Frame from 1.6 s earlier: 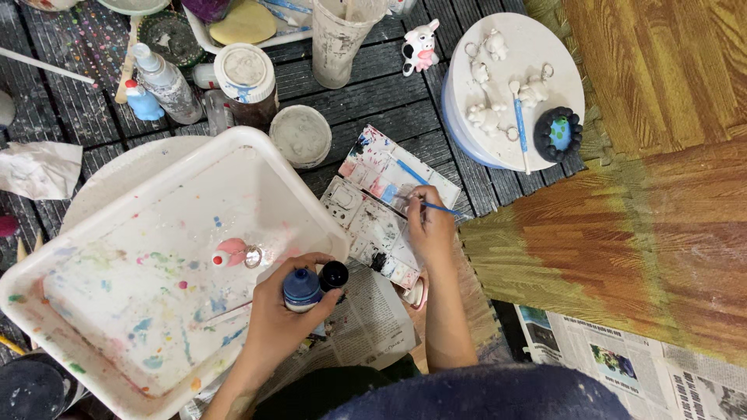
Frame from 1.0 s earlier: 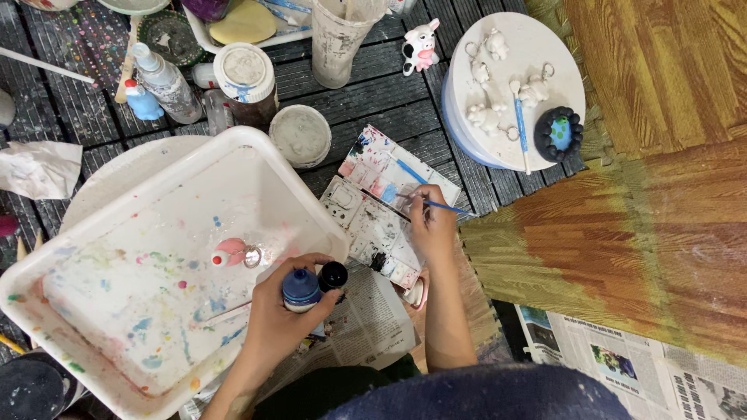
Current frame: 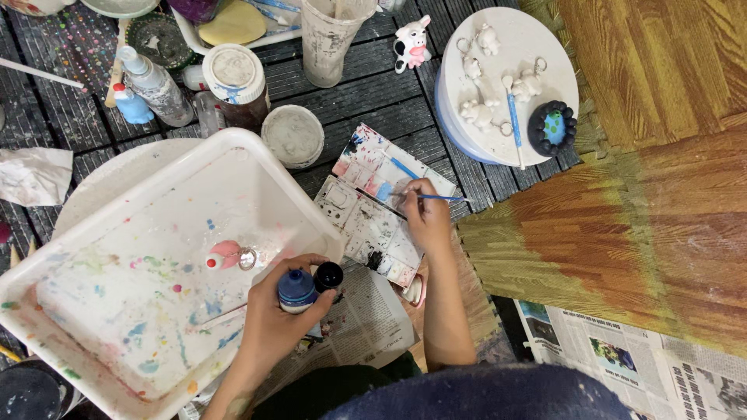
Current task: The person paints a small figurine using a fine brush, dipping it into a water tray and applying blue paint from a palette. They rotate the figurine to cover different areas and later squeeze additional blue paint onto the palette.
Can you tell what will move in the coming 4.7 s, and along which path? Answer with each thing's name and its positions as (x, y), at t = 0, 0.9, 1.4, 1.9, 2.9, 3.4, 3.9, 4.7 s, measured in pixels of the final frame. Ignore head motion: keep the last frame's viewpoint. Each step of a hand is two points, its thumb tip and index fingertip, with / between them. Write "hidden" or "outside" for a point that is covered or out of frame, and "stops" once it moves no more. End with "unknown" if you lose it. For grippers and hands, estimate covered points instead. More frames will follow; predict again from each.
fine blue paintbrush: (431, 197) (432, 191) (430, 186) (435, 179) (433, 179) (433, 176) (431, 177) (436, 173)
right hand: (409, 193)/(407, 193) (410, 185)/(411, 184) (404, 187)/(402, 189) (408, 182)/(408, 185) (408, 189)/(420, 180) (409, 183)/(421, 174) (406, 188)/(416, 180) (411, 180)/(421, 175)

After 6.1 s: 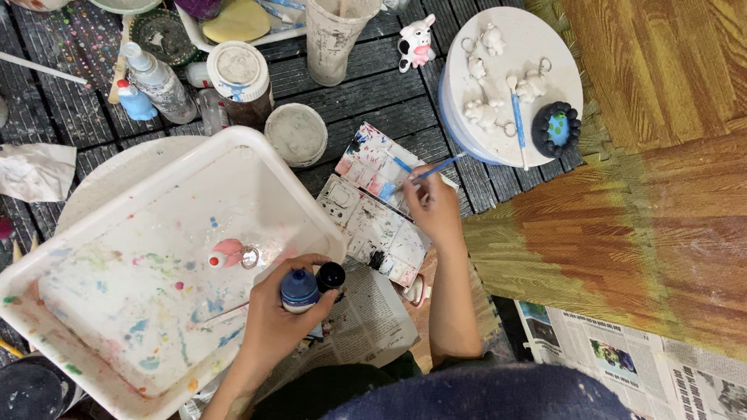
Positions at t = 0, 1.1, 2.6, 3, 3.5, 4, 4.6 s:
fine blue paintbrush: (430, 173) (441, 174) (446, 266) (440, 270) (412, 246) (409, 242) (420, 230)
blue paint tube with black cap: (300, 289) (300, 290) (375, 272) (374, 289) (373, 267) (375, 249) hidden
left hand: (333, 291)/(315, 275) (332, 293)/(315, 276) (382, 289)/(371, 256) (386, 308)/(374, 282) (365, 280)/(356, 259) (351, 258)/(352, 246) (378, 248)/(389, 214)
right hand: (405, 184)/(413, 176) (413, 179)/(422, 176) (402, 284)/(438, 268) (396, 294)/(432, 271) (380, 256)/(403, 248) (384, 237)/(401, 238) (404, 215)/(405, 226)

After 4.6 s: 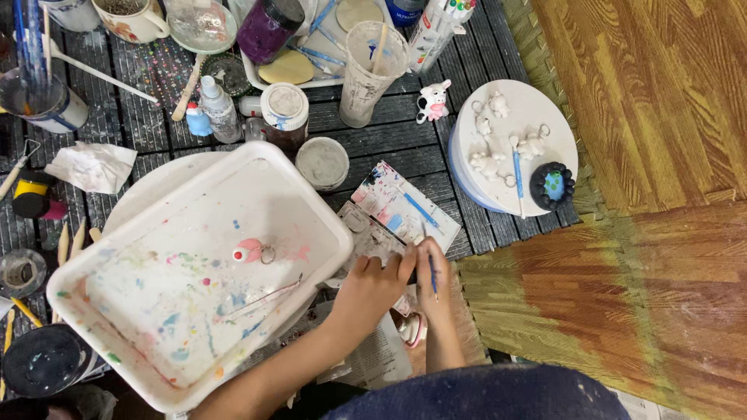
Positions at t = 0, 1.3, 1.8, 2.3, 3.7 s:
fine blue paintbrush: (431, 261) (477, 161) (444, 157) (292, 114) (281, 117)
blue paint tube with black cap: hidden (426, 141) (394, 146) stops
left hand: (392, 273)/(406, 241) (313, 297)/(306, 261) (192, 156)/(163, 119) (213, 136)/(183, 103) (211, 139)/(173, 98)
right hand: (417, 246)/(417, 257) (445, 155)/(463, 153) (415, 151)/(437, 147) (263, 112)/(264, 106) (254, 118)/(256, 113)

